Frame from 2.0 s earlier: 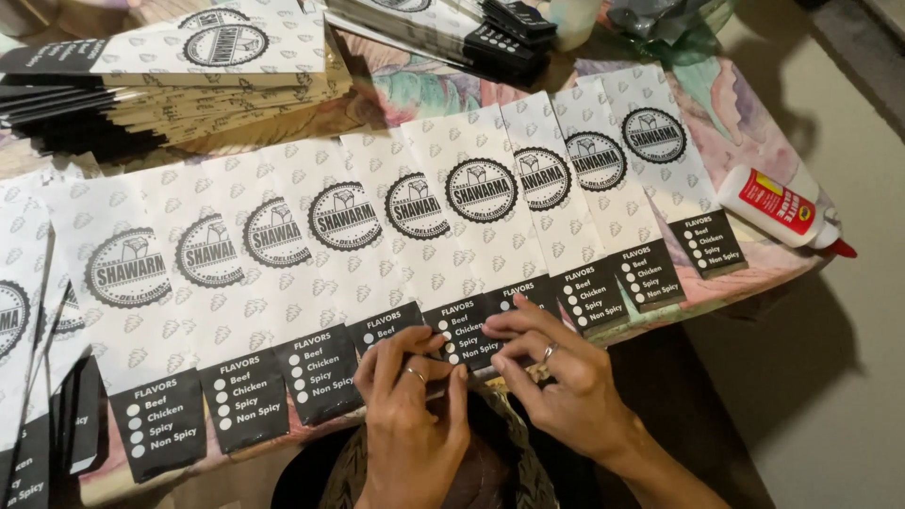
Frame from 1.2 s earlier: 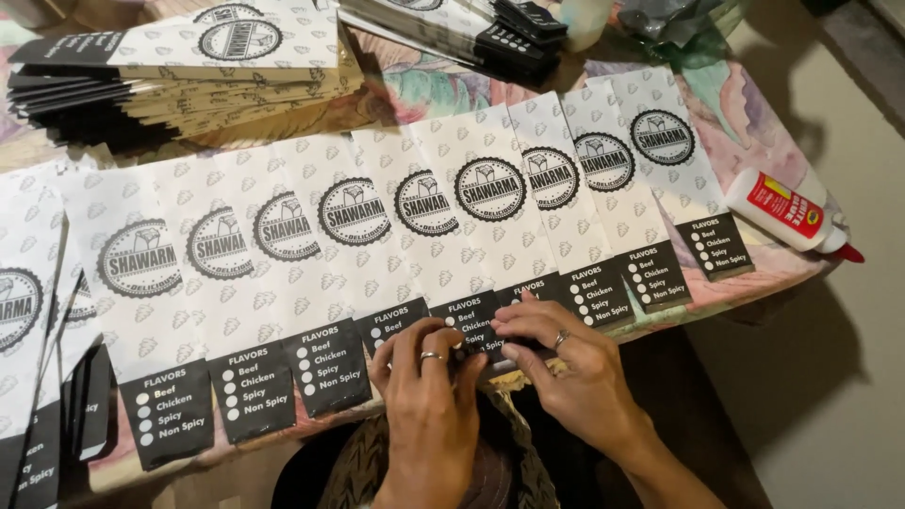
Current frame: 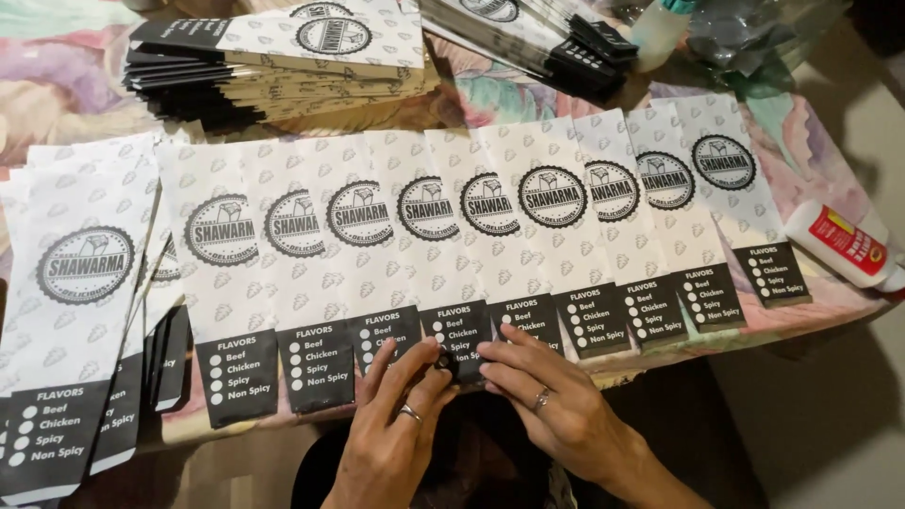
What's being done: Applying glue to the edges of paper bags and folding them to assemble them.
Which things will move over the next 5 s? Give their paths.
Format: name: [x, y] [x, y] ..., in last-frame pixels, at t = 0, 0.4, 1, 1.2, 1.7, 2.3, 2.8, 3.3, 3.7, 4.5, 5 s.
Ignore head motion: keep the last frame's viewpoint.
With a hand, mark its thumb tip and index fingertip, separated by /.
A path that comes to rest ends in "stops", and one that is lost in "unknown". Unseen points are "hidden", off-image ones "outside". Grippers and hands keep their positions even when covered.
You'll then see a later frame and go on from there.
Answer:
left hand: [450, 390]/[444, 373] [445, 395]/[443, 381] [441, 380]/[439, 378] [446, 370]/[438, 374] [428, 368]/[430, 364] [441, 363]/[432, 355] [455, 357]/[434, 351] [398, 430]/[414, 412] [375, 413]/[367, 394] [368, 384]/[353, 393] [394, 375]/[358, 370]
right hand: [488, 386]/[485, 365] [487, 385]/[485, 366] [483, 376]/[487, 365] [485, 367]/[488, 368] [479, 366]/[481, 348] [476, 364]/[477, 343] [484, 355]/[479, 342] [479, 370]/[460, 352] [414, 403]/[401, 383] [408, 381]/[417, 381] [421, 379]/[412, 370]

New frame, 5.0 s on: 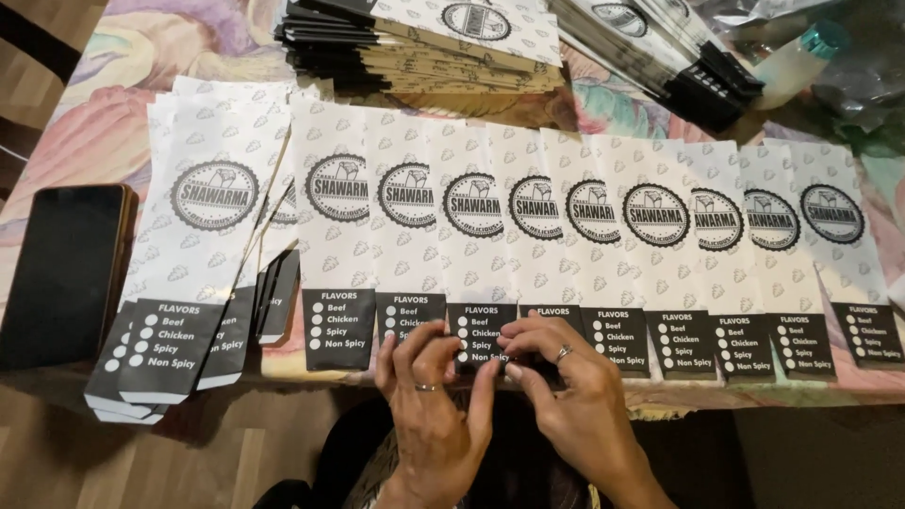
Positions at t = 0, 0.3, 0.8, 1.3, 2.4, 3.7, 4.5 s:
left hand: [486, 358]/[456, 346] [453, 355]/[451, 348] [410, 404]/[415, 379] [391, 388]/[387, 369] [375, 366]/[379, 347] [319, 380]/[312, 349] [309, 378]/[309, 361]
right hand: [508, 368]/[505, 357] [500, 364]/[504, 353] [503, 372]/[482, 352] [431, 391]/[426, 371] [438, 364]/[426, 349] [361, 386]/[353, 350] [361, 374]/[357, 360]

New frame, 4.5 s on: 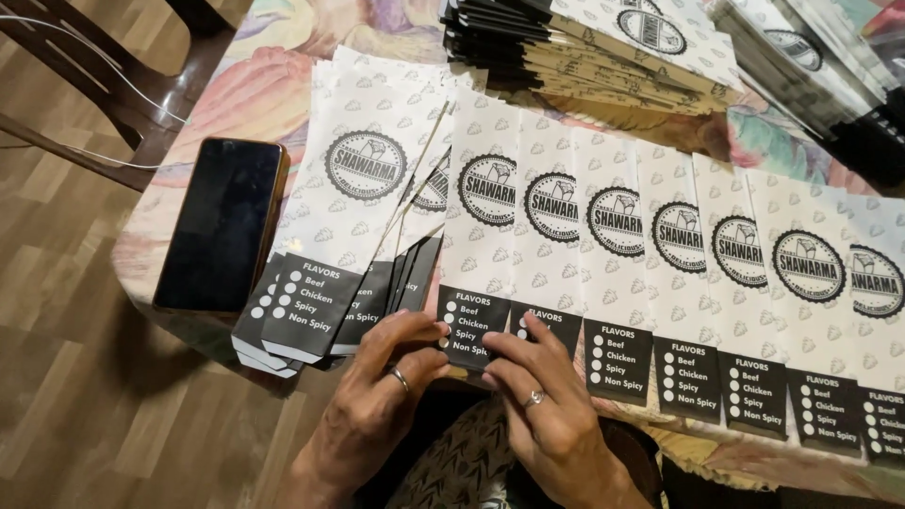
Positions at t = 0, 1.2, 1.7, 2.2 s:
left hand: [442, 372]/[442, 355] [460, 346]/[425, 321] unknown
right hand: [487, 377]/[488, 363] [491, 356]/[488, 346] [482, 349]/[479, 361] [646, 470]/[656, 444]

